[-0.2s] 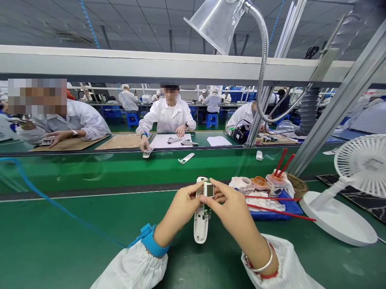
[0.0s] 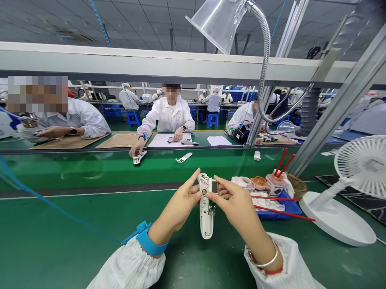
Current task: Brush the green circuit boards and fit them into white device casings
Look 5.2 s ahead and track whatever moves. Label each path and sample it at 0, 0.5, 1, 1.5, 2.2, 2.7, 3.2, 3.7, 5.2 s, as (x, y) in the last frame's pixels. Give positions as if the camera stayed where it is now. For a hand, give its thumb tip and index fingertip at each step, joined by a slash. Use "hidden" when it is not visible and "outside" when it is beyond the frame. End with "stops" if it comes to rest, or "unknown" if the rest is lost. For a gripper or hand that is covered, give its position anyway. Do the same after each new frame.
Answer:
white device casing: (206, 207) (207, 206) (205, 205) (204, 206) (201, 203) (201, 201) (200, 204) (204, 207) (194, 204)
green circuit board: (213, 197) (210, 197) (206, 199) (203, 198) (200, 196) (201, 197) (202, 200) (206, 200) (213, 200)
left hand: (208, 190)/(200, 169) (207, 190)/(197, 168) (209, 191)/(210, 178) (207, 188)/(208, 182) (205, 188)/(203, 179) (205, 197)/(210, 178) (202, 191)/(207, 182) (204, 188)/(203, 169) (208, 192)/(213, 186)
right hand: (208, 192)/(211, 177) (209, 190)/(211, 176) (207, 194)/(206, 181) (202, 197)/(206, 180) (199, 200)/(197, 208) (208, 202)/(206, 185) (207, 202)/(204, 185) (207, 198)/(206, 187) (212, 192)/(213, 185)

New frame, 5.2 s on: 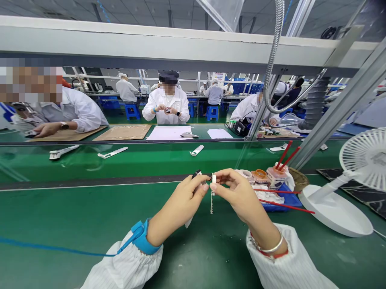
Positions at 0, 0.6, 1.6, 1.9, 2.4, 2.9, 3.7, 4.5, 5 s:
white device casing: (193, 197) (196, 184) (209, 206) (210, 206) (211, 206) (208, 209) (199, 204) (201, 200) (202, 191)
green circuit board: (213, 193) (213, 197) (215, 196) (215, 197) (212, 198) (208, 200) (198, 198) (201, 193) (201, 187)
left hand: (207, 185)/(213, 179) (208, 188)/(214, 191) (207, 183)/(202, 162) (208, 183)/(203, 162) (204, 178)/(202, 162) (208, 181)/(216, 178) (199, 174)/(205, 173) (207, 179)/(205, 180) (202, 174)/(188, 162)
right hand: (211, 185)/(213, 178) (210, 186)/(213, 180) (210, 186)/(214, 182) (210, 187)/(213, 182) (206, 192)/(211, 186) (208, 202)/(209, 187) (201, 193)/(205, 184) (201, 195)/(199, 208) (203, 193)/(201, 189)

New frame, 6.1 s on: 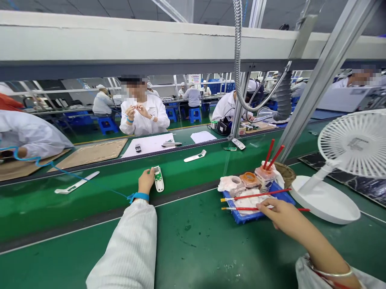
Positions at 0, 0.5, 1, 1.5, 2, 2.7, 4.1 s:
white device casing: (159, 179) (149, 181) (140, 178) stops
green circuit board: (158, 176) (149, 178) (141, 176) stops
red-handled brush: (265, 210) (267, 192) (353, 215) (345, 214) (339, 213) (253, 165) (301, 226)
white device casing: (238, 144) (238, 144) (238, 144) (235, 141) (228, 136) hidden hidden
green circuit board: hidden (228, 149) (228, 149) (225, 148) (223, 146) (192, 256) hidden
left hand: (154, 170)/(151, 169) (147, 170)/(145, 171) (180, 164)/(183, 165) (225, 151)/(226, 146) (213, 144)/(212, 142) (148, 211)/(159, 209) (172, 243)/(185, 236)
right hand: (257, 204)/(262, 214) (256, 198)/(255, 199) (320, 207)/(347, 201) unknown

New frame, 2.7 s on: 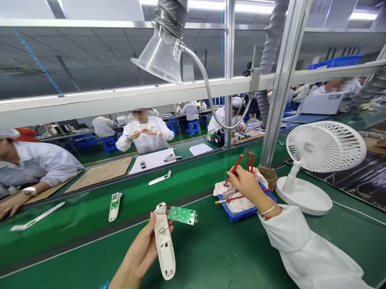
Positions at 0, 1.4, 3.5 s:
red-handled brush: (233, 170) (262, 209) (303, 256)
white device casing: (164, 241) outside hidden
green circuit board: (183, 215) (195, 284) hidden
left hand: (157, 214)/(165, 212) (175, 225)/(184, 222) unknown
right hand: (229, 172)/(230, 175) (253, 205)/(247, 203) (279, 234)/(291, 243)

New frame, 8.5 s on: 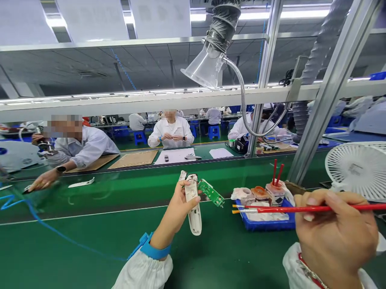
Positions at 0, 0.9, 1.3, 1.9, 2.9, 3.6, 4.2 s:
red-handled brush: (314, 209) (233, 198) (234, 200) (231, 201) (233, 209) (227, 215) (224, 217)
white device casing: (193, 205) (207, 204) (213, 209) (215, 216) (214, 212) (218, 218) (217, 216)
green circuit board: (211, 193) (222, 186) (223, 190) (224, 201) (223, 194) (226, 196) (226, 197)
left hand: (201, 196)/(190, 186) (206, 198)/(203, 188) (214, 200)/(209, 192) (220, 206)/(214, 195) (213, 200)/(209, 191) (213, 201)/(214, 194) (220, 207)/(213, 196)
right hand: (321, 197)/(336, 207) (220, 198)/(219, 204) (218, 199)/(219, 199) (218, 202)/(218, 199) (222, 203)/(216, 207) (223, 205)/(216, 204) (222, 209)/(217, 209)

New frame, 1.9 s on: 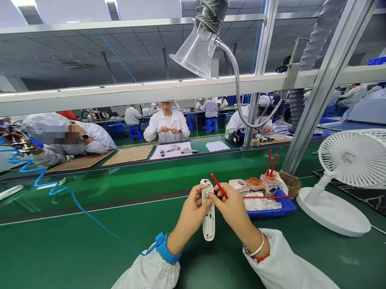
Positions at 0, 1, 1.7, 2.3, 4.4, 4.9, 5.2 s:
red-handled brush: (224, 193) (226, 201) (220, 207) (217, 209) hidden (250, 197) (254, 197)
white device casing: (207, 210) (207, 205) (210, 211) (209, 209) (183, 200) (190, 201) (191, 200)
green circuit board: (217, 193) (216, 187) (219, 189) (219, 190) (203, 185) (210, 194) (211, 197)
left hand: (213, 199)/(208, 188) (206, 193)/(203, 184) (206, 194)/(207, 187) (213, 200)/(207, 189) (187, 182)/(188, 181) (196, 186)/(197, 179) (198, 187)/(197, 181)
right hand: (212, 195)/(212, 192) (215, 196)/(209, 200) (217, 198)/(210, 197) (216, 202)/(211, 201) unknown

